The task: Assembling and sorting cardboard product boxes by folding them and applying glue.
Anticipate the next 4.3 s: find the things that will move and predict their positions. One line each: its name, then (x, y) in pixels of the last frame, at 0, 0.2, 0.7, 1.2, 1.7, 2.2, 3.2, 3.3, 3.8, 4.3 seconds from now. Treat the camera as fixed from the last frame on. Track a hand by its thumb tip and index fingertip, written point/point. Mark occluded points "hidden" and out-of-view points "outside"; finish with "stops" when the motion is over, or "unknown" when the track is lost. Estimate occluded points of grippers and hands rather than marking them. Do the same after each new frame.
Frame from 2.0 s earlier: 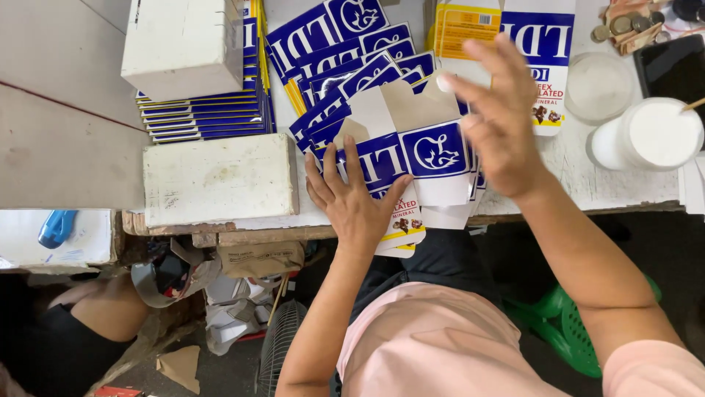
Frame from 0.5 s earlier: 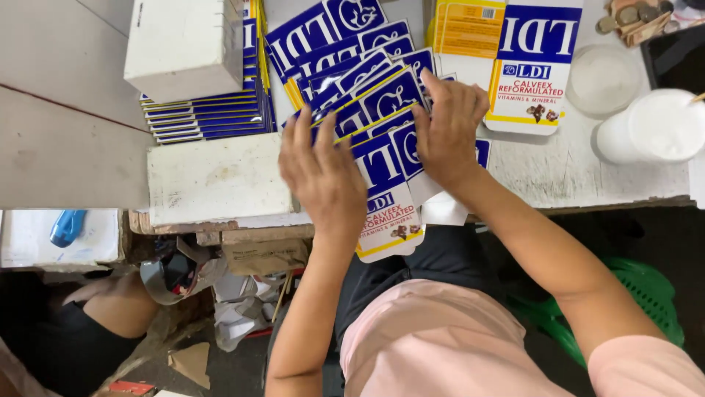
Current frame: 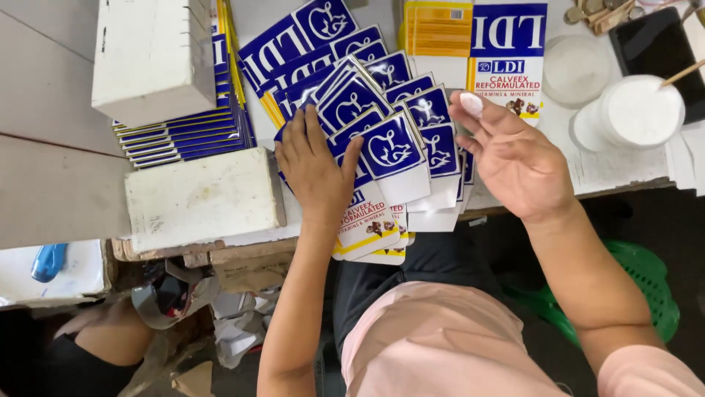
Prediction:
bunch of folded blue, yellow and white LDI cartons: (363, 138) (364, 139) (369, 134) (358, 135) (360, 137) (375, 166) (377, 165) (380, 166) (379, 171) (367, 151)
left hand: (361, 136)/(308, 105) (361, 138)/(308, 109) (364, 137)/(312, 107) (381, 153)/(333, 118) (348, 29)/(316, 28) (383, 162)/(353, 90) (419, 213)/(362, 120) (417, 224)/(372, 128) (400, 208)/(368, 148) (369, 179)/(348, 131)
right hand: (496, 140)/(470, 95) (553, 149)/(578, 106) (662, 194)/(657, 189) (394, 168)/(474, 110) (399, 163)/(466, 110) (412, 180)/(469, 111) (414, 204)/(457, 121) (419, 207)/(460, 120) (452, 164)/(448, 96) (455, 82)/(414, 72)

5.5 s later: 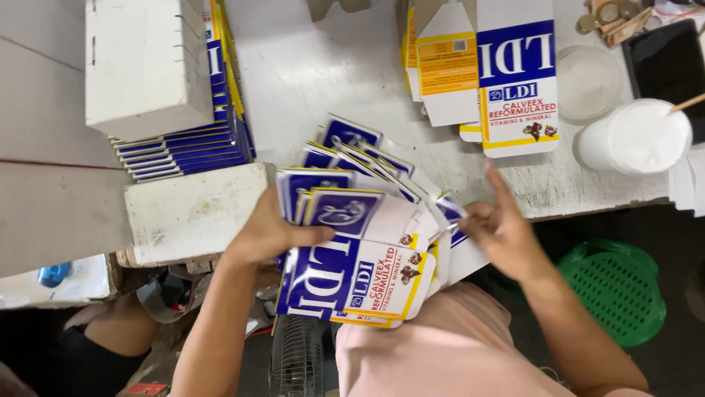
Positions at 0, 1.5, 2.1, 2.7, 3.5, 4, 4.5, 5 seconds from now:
bunch of folded blue, yellow and white LDI cartons: (361, 221) (337, 175) (317, 169) (350, 164) (339, 143) (334, 142) (348, 140) (358, 145)
left hand: (327, 241)/(321, 184) (345, 234)/(324, 192) (356, 215)/(332, 183) (373, 221)/(346, 187) (376, 212)/(341, 181) (388, 260)/(301, 190) (244, 191)/(261, 126) (213, 120)/(240, 79)
right hand: (463, 224)/(491, 164) (405, 93)/(390, 55) (402, 97)/(386, 60) (383, 91)/(382, 58) (378, 102)/(379, 62) (385, 97)/(386, 60) (385, 87)/(390, 60) (383, 89)/(386, 60)

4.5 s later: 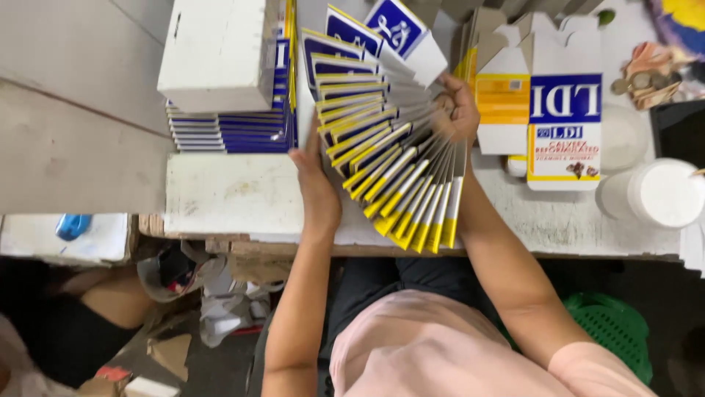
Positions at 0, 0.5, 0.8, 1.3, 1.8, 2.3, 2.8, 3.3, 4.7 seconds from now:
bunch of folded blue, yellow and white LDI cartons: (391, 138) (397, 146) (413, 157) (411, 159) (397, 162) (400, 173) (366, 146) (413, 169) (397, 182)
left hand: (300, 155)/(318, 108) (278, 93)/(305, 66) (329, 77)/(371, 105) (335, 158)/(330, 139) (381, 224)/(316, 165) (374, 248)/(317, 184) (447, 235)/(335, 210) (295, 178)/(295, 132) (396, 176)/(394, 148)
right hand: (430, 101)/(439, 78) (428, 102)/(436, 78) (428, 103)/(435, 76) (433, 86)/(426, 86) (418, 94)/(416, 72) (423, 101)/(426, 89) (408, 102)/(417, 90) (422, 107)/(414, 78) (402, 124)/(397, 79)

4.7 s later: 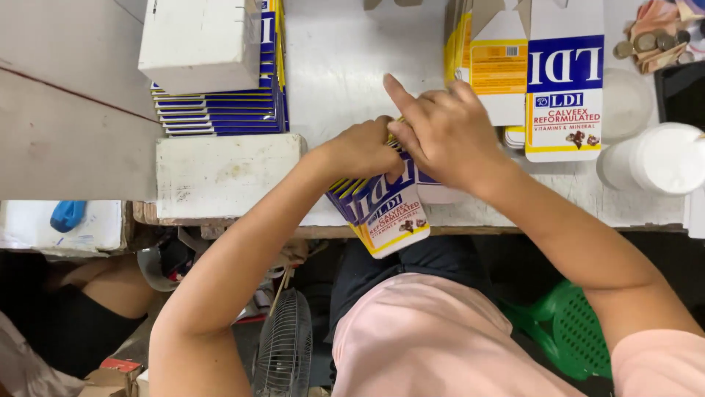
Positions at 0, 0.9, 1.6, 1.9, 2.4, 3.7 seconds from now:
bunch of folded blue, yellow and white LDI cartons: (391, 187) (388, 171) (391, 176) (408, 198) (406, 250) (402, 182)
left hand: (391, 180)/(390, 149) (401, 154)/(360, 144) (406, 140)/(361, 136) (421, 179)/(382, 123) (408, 273)/(386, 210) (412, 239)/(354, 168)
right hand: (395, 128)/(390, 81) (391, 111)/(382, 92) (404, 94)/(396, 71) (498, 226)/(534, 194) (435, 288)/(494, 256) (489, 172)/(492, 144)

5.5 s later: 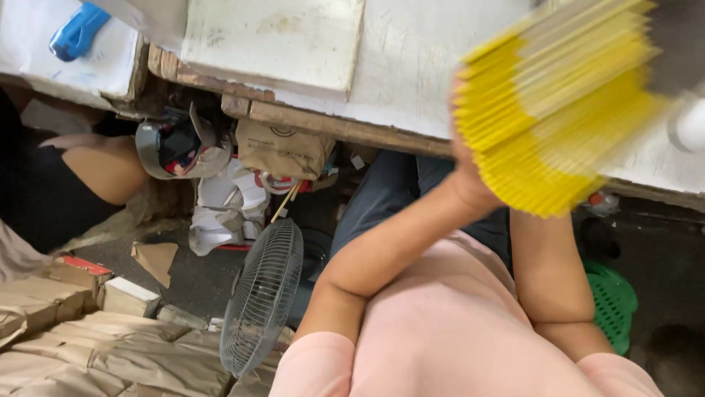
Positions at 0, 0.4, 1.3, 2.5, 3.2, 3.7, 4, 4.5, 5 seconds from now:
bunch of folded blue, yellow and white LDI cartons: (573, 99) (586, 115) (475, 11) (497, 69) (522, 67) (541, 70) (549, 83) (530, 85) (527, 78)
left hand: (556, 129)/(507, 78) (507, 132)/(527, 113) (456, 104)/(403, 11) (422, 98)/(381, 32) (472, 99)/(485, 37) (507, 128)/(532, 54) (399, 92)/(414, 102) (428, 110)/(421, 121) (393, 99)/(395, 107)
right hand: (603, 97)/(628, 40) (497, 123)/(555, 97) (560, 19)/outside (577, 61)/(578, 53) (589, 129)/(594, 120) (585, 148)/(592, 140) (592, 149)/(600, 140) (586, 162)/(596, 154) (591, 164)/(604, 157)

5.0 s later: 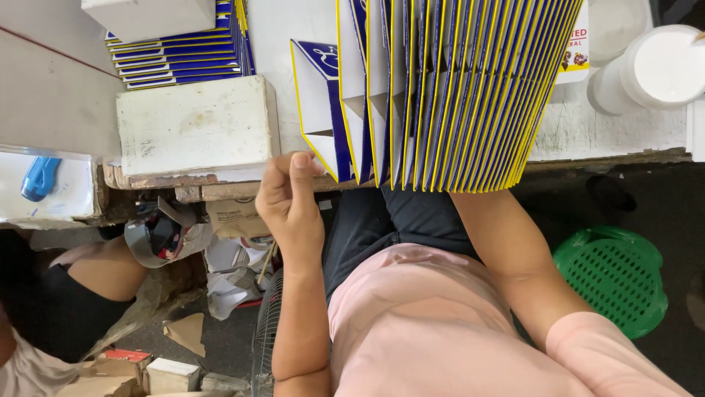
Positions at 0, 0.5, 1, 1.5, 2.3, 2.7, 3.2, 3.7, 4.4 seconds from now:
bunch of folded blue, yellow and white LDI cartons: (441, 90) (448, 98) (406, 122) (389, 100) (374, 128) (382, 138) (380, 134) (388, 129) (387, 130)
left hand: (299, 161)/(308, 165) (432, 211)/(330, 124) (414, 186)/(323, 124) (368, 141)/(321, 84) (355, 87)/(336, 65) (397, 153)/(339, 77) (395, 158)/(340, 80) (398, 152)/(348, 76) (400, 157)/(350, 81)
right hand: (525, 153)/(535, 142) (478, 81)/(498, 61) (459, 84)/(475, 63) (468, 112)/(478, 88) (381, 63)/(379, 18) (452, 65)/(423, 48) (606, 118)/(565, 99) outside (607, 216)/(663, 194)

